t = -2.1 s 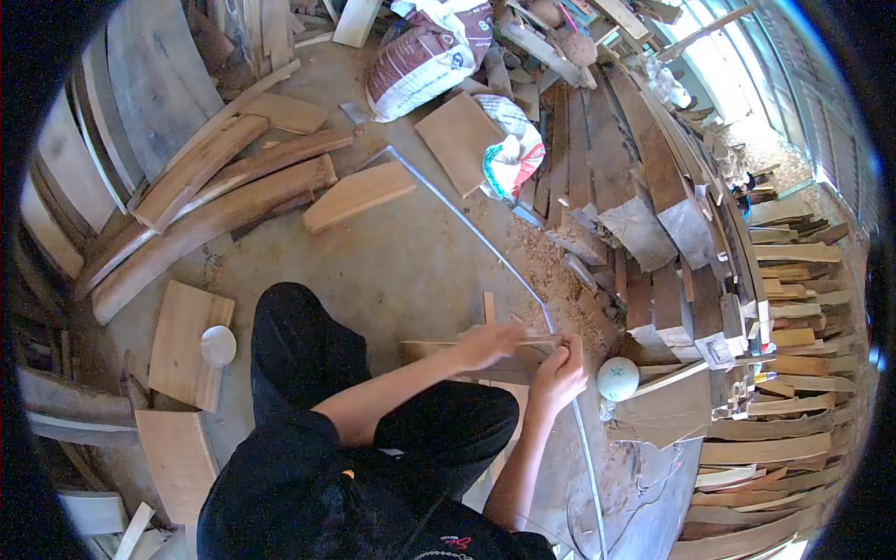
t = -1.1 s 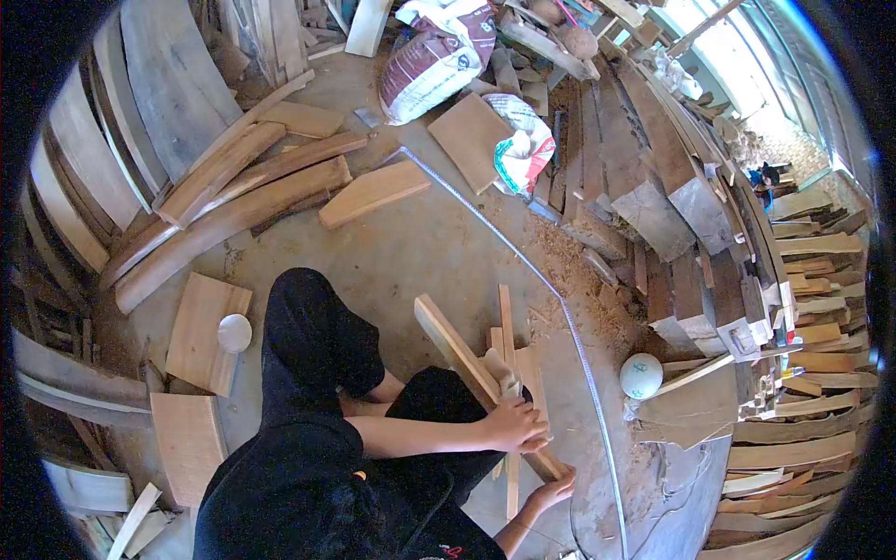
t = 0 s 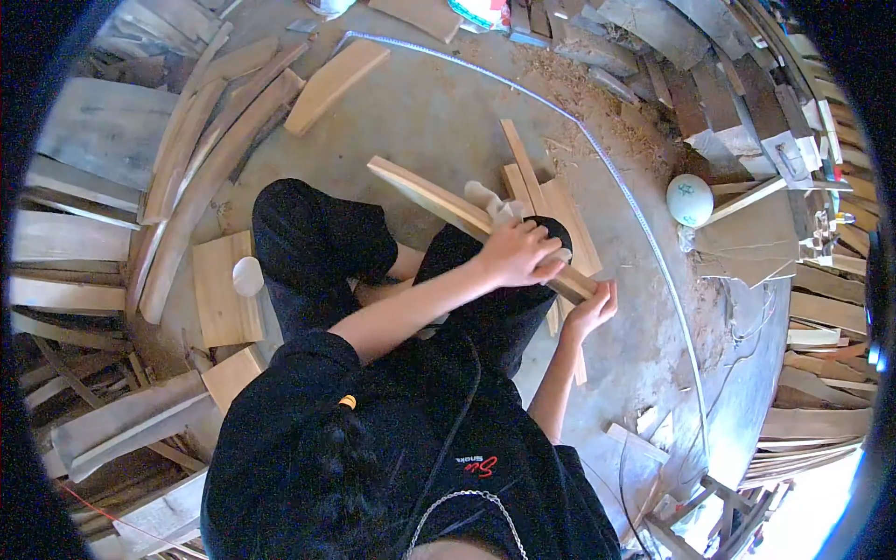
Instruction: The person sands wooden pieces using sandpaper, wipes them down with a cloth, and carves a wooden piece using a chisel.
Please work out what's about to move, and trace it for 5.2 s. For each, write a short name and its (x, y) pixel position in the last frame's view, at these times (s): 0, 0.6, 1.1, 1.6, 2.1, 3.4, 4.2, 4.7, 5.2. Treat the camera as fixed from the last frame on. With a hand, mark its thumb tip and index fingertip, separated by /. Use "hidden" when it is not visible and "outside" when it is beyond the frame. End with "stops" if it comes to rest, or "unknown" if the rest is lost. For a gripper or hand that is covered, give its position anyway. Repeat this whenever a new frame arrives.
flat light wooden plank with pencil line: (476, 224) (472, 213) (467, 201) (460, 197) (430, 193) (449, 192) (473, 199) (392, 162) (367, 154)
white wiping cloth: (501, 211) (493, 206) (407, 176) (404, 164) (485, 199) (459, 202) (421, 177) (370, 201) (221, 196)
left hand: (554, 261)/(545, 245) (540, 234)/(545, 214) (461, 202)/(460, 188) (451, 190)/(453, 173) (527, 238)/(535, 216) (511, 244)/(514, 219) (454, 196)/(456, 188) (339, 196)/(346, 184) (199, 226)/(191, 211)
right hand: (607, 285)/(593, 293) (587, 227)/(579, 239) (564, 233)/(559, 245) (563, 234)/(564, 240) (565, 236)/(567, 242) (566, 235)/(566, 240) (560, 219)/(562, 226) (466, 189)/(468, 188) (434, 205)/(449, 171)

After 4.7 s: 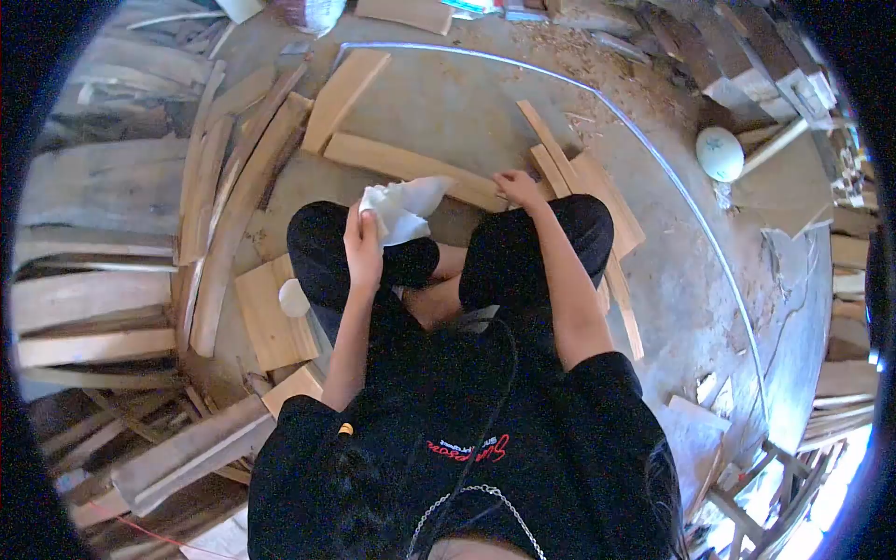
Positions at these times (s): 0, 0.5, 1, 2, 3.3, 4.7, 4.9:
white wiping cloth: (402, 207) (253, 228) (277, 253) stops
chisel with dark wooden handle: (280, 168) (280, 168) (280, 168) (290, 127) hidden (487, 192) (496, 200)
short thick wooden stick: (550, 172) (550, 172) (550, 172) (550, 172) hidden (558, 201) (576, 213)
left hand: (369, 210)/(374, 196) (235, 261)/(225, 248) (280, 204)/(272, 190) (294, 151)/(285, 137) (67, 241)/(48, 198) (496, 210)/(511, 199) (506, 219)/(519, 209)
right hand: (496, 178)/(498, 177) (468, 199)/(475, 163) (453, 209)/(469, 169) (457, 208)/(468, 170) (588, 280)/(596, 272) (568, 262)/(585, 255) (566, 279)/(582, 271)

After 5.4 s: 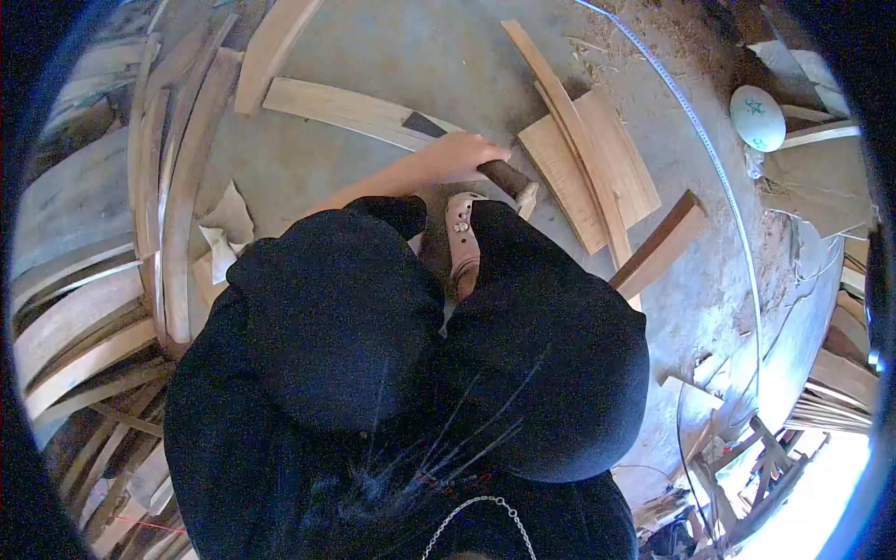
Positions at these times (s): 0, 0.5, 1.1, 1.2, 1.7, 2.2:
chisel with dark wooden handle: (469, 151) (466, 143) (424, 116) (424, 112) (371, 96) (343, 90)
short thick wooden stick: (658, 249) (636, 221) (613, 175) (567, 157) (560, 123) (461, 122)
left hand: (484, 180)/(498, 162) (483, 165)/(501, 142) (447, 137)/(456, 112) (443, 131)/(451, 106) (397, 110)/(402, 87) (368, 99)/(368, 82)
right hand: (548, 255)/(570, 243) (539, 246)/(560, 232) (527, 230)/(547, 213) (523, 228)/(541, 210) (511, 209)/(532, 189) (501, 194)/(510, 173)

